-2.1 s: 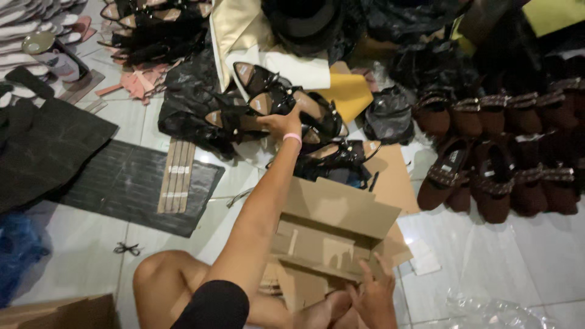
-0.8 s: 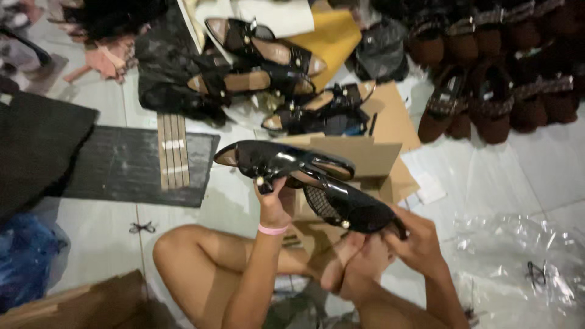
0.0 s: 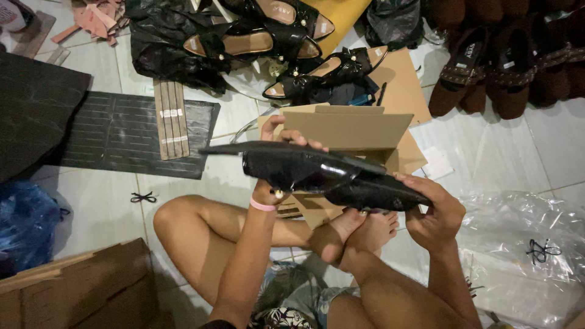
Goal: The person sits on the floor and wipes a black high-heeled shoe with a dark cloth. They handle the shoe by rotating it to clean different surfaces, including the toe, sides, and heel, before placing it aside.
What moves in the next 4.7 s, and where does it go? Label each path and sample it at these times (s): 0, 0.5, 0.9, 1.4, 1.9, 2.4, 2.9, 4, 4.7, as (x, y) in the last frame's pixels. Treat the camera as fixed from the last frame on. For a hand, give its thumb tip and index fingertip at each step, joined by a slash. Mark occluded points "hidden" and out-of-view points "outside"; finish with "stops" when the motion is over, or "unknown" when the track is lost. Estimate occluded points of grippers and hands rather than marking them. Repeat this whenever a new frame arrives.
pair of black shoes with pearl bows: (317, 176) (318, 176) (319, 176) (322, 173) (301, 191) (357, 208) (356, 225) (266, 227) (255, 234)
open cardboard shoebox: (346, 146) (346, 146) (346, 146) (346, 146) (346, 146) (346, 146) (346, 146) (326, 178) (326, 172)
blue lighter: (361, 100) (361, 100) (361, 100) (361, 100) (361, 100) (361, 100) (361, 100) (361, 100) (371, 88)
left hand: (287, 153)/(285, 119) (298, 167)/(290, 121) (299, 175)/(291, 125) (319, 187)/(303, 155) (304, 214)/(301, 195) (358, 223)/(360, 193) (342, 240)/(349, 233) (259, 227)/(254, 210) (243, 235)/(238, 221)
right hand: (406, 193)/(409, 177) (402, 194)/(405, 180) (397, 196)/(404, 182) (397, 202)/(399, 185) (406, 247)/(413, 234) outside outside (379, 208)/(380, 192) (362, 111)/(364, 97)

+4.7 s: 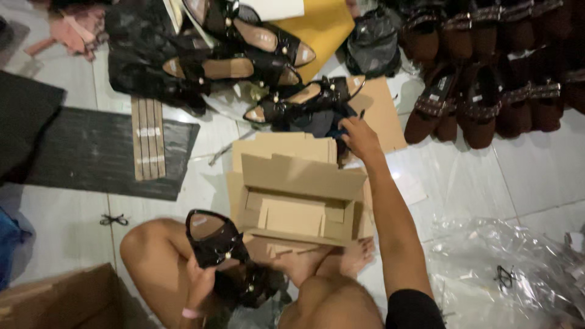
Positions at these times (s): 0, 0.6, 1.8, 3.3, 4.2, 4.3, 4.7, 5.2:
pair of black shoes with pearl bows: (230, 256) (232, 251) (281, 239) (300, 241) (338, 224) (354, 217) (387, 271) (391, 257)
dark cloth: (322, 124) (321, 125) (420, 225) (418, 281) (403, 269) (416, 281) outside outside
blue lighter: (349, 112) (387, 111) stops
left hand: (217, 257)/(213, 242) (224, 249)/(222, 233) (280, 244)/(275, 220) (295, 244)/(296, 220) (329, 232)/(332, 201) (342, 228)/(348, 197) (390, 271)/(395, 256) (390, 269)/(395, 251)
right hand: (340, 134)/(342, 121) (334, 125)/(346, 118) (405, 271)/(421, 268) (455, 288)/(448, 282) (408, 287)/(403, 290) (427, 322)/(433, 320) outside outside

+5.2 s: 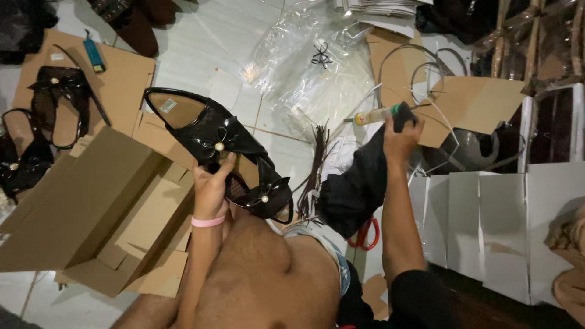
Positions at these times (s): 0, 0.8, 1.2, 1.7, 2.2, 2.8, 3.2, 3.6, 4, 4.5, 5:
pair of black shoes with pearl bows: (224, 151) (141, 177) (135, 182) (157, 171) (169, 171) (180, 167) (175, 168) (170, 171) (170, 173) (175, 173) (169, 177)
dark cloth: (361, 183) (326, 136) (277, 120) (255, 121) (248, 117) (242, 113) (228, 170) (199, 167) (197, 168) stops
clear bottle with green cap: (378, 115) (312, 96) (262, 68) (199, 87) (182, 82) (140, 80) stops
left hand: (233, 158)/(222, 143) (136, 185)/(120, 170) (132, 191)/(116, 178) (159, 182)/(118, 156) (164, 178)/(150, 157) (180, 177)/(143, 150) (183, 177)/(126, 151) (179, 179)/(124, 155) (180, 181)/(123, 156) (183, 184)/(129, 158) (181, 180)/(130, 159)
right hand: (388, 116)/(406, 108) (356, 79)/(380, 59) (271, 87)/(276, 64) (233, 70)/(242, 55) (218, 65)/(228, 46) (217, 64)/(216, 45) (219, 183)/(209, 171) (196, 199)/(182, 172) (200, 201)/(187, 174) (201, 206)/(192, 177) (199, 207)/(191, 177)

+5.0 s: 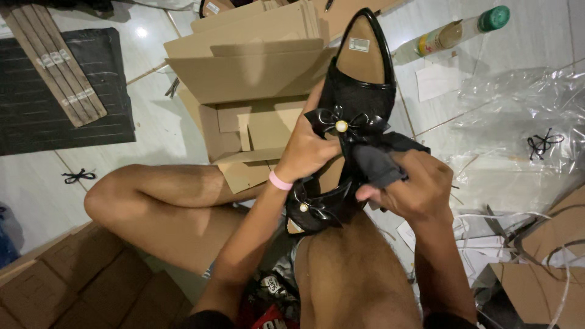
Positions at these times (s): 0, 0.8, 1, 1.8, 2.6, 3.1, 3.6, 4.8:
pair of black shoes with pearl bows: (346, 126) (350, 130) (350, 134) (352, 140) stops
dark cloth: (384, 160) (386, 164) (385, 166) (385, 176) (396, 162) (399, 161) (402, 161) (397, 166)
left hand: (352, 140)/(336, 74) (363, 143)/(350, 82) (365, 149)/(349, 87) (369, 153)/(352, 96) (368, 153)/(351, 94) (370, 154)/(351, 93) (370, 153)/(348, 94) (362, 148)/(347, 92)
right hand: (351, 190)/(371, 156) (352, 180)/(372, 167) (355, 178)/(380, 183) (353, 187)/(380, 197) (366, 170)/(379, 162) (366, 173)/(386, 172) (363, 172)/(393, 176) (366, 183)/(402, 194)

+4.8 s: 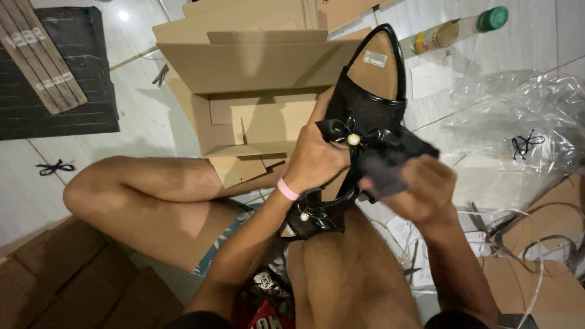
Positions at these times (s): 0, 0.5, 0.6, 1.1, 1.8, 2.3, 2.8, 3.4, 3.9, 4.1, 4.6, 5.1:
dark cloth: (393, 163) (388, 166) (401, 160) (404, 157) (404, 157) (395, 160) (389, 166) (403, 157) (437, 112) (434, 110) (426, 105) (421, 101)
right hand: (362, 179)/(398, 191) (360, 181)/(386, 189) (367, 175)/(398, 187) (370, 167)/(386, 176) (368, 165)/(381, 167) (361, 173)/(386, 178) (354, 183)/(384, 179) (365, 178)/(398, 183) (503, 75)/(547, 50) (468, 61)/(529, 32) (467, 38)/(518, 19) (476, 26)/(513, 19)

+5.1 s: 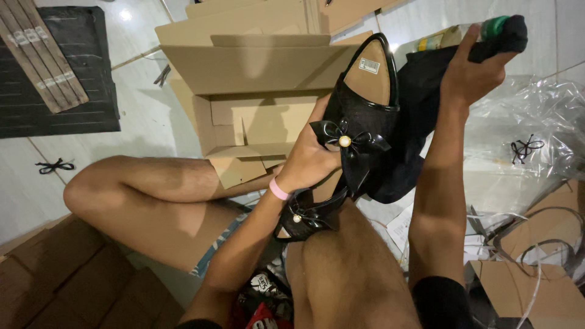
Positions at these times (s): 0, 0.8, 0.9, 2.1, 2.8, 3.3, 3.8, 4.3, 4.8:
dark cloth: (420, 105) (439, 104) (441, 101) (383, 168) (386, 169) (388, 170) (393, 166) (391, 164) (390, 168)
clear bottle with green cap: (462, 35) (527, 59) (498, 54) (443, 23) stops
left hand: (362, 155)/(347, 92) (360, 154)/(347, 92) (361, 152)/(347, 91) (350, 147)/(337, 92) (344, 144)/(339, 91) (346, 143)/(339, 91) (348, 149)/(335, 92) (350, 149)/(338, 94) (357, 146)/(346, 95)
right hand: (475, 32)/(511, 27) (550, 89)/(542, 89) (555, 65)/(577, 72) (345, 190)/(369, 181) (352, 187)/(372, 180) (352, 185)/(385, 186) (363, 174)/(374, 176) (355, 180)/(384, 184) (365, 201)/(377, 191)

